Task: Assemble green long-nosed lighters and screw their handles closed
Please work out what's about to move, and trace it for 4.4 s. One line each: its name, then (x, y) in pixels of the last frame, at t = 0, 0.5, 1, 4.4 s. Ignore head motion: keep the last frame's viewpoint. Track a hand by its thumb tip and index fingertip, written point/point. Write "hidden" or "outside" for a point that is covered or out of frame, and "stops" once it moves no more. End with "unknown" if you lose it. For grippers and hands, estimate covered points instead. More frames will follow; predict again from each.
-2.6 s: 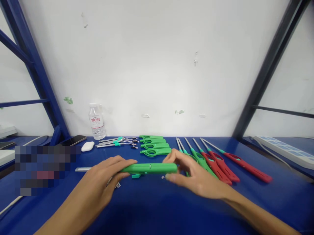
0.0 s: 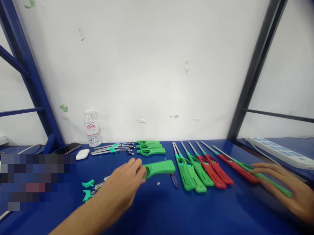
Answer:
green handle shell cover half: (158, 168) (152, 169) (147, 170) (145, 170)
green handle shell base half: (158, 171) (155, 194) (151, 225) (152, 219)
metal nozzle tube with teal collar and wires: (112, 151) (112, 151) (112, 151) (115, 223)
right hand: (257, 179)/(249, 173) (212, 215)/(200, 213) (173, 234)/(169, 222) (176, 226)/(173, 219)

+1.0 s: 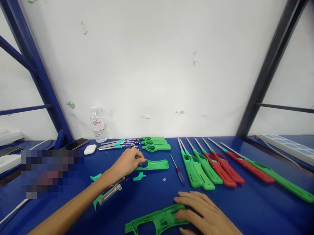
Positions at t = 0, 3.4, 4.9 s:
metal nozzle tube with teal collar and wires: (119, 146) (122, 217) (123, 219)
left hand: (147, 160)/(145, 154) (116, 225)/(127, 214) (120, 223)/(131, 218)
right hand: (180, 229)/(176, 218) (184, 222)/(180, 215) (185, 222)/(180, 214)

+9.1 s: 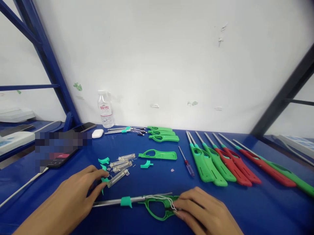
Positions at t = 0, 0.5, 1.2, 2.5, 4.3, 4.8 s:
green handle shell base half: (166, 204) (166, 203) (168, 204) (174, 204) (171, 205) (172, 203)
teal plastic trigger: (105, 182) (101, 182) (158, 206) (167, 207) (164, 203) (164, 204)
left hand: (105, 177)/(110, 176) (103, 176)/(104, 178) (140, 200)/(156, 200) (150, 199)/(162, 204) (156, 205)/(162, 199) unknown
right hand: (179, 209)/(173, 208) (180, 208)/(173, 208) (180, 208)/(174, 209) (179, 207)/(180, 214) (178, 207)/(170, 204) (178, 205)/(175, 208)

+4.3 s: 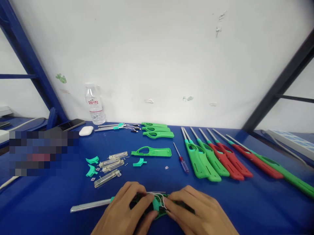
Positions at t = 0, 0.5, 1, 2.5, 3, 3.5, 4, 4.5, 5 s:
metal nozzle tube with teal collar and wires: (113, 200) (112, 199) (110, 201) (119, 201) (118, 200) stops
right hand: (172, 206)/(163, 204) (172, 204)/(169, 207) (169, 207)/(169, 211) (169, 209)/(174, 214) (169, 210)/(170, 203) (170, 209)/(157, 202) stops

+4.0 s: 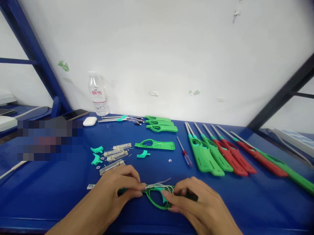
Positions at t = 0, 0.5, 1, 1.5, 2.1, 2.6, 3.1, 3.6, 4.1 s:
green handle shell base half: (166, 195) (166, 195) (167, 195) (167, 195) (172, 197) (170, 198) (170, 198) (170, 198) (174, 196)
left hand: (139, 185)/(144, 196) (150, 181)/(159, 189) (149, 182)/(156, 188) (148, 183)/(155, 190) (148, 184)/(155, 191) (148, 183)/(156, 192) (148, 183)/(156, 190) (149, 184)/(157, 193) (148, 185)/(159, 188)
right hand: (175, 199)/(161, 193) (177, 199)/(161, 192) (174, 199)/(161, 193) (173, 200)/(163, 195) (173, 204)/(170, 192) (174, 202)/(167, 200) (174, 203)/(167, 200) (172, 203)/(167, 199) (185, 186)/(176, 183)

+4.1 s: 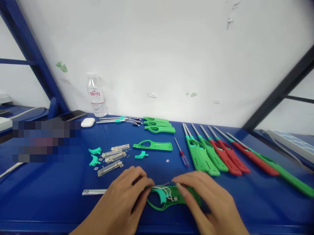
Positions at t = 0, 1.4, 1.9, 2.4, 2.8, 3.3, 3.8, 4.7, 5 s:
clear plastic fuel tank: (110, 168) hidden hidden (161, 168) (164, 167) (162, 164) (160, 166) (164, 168) (166, 170)
right hand: (181, 186)/(173, 183) (182, 148)/(173, 144) (176, 145)/(169, 145) (165, 161)/(160, 163) (164, 166)/(161, 167) (165, 164)/(160, 163) (164, 164)/(158, 165) (165, 164)/(161, 167) (165, 167)/(164, 171)

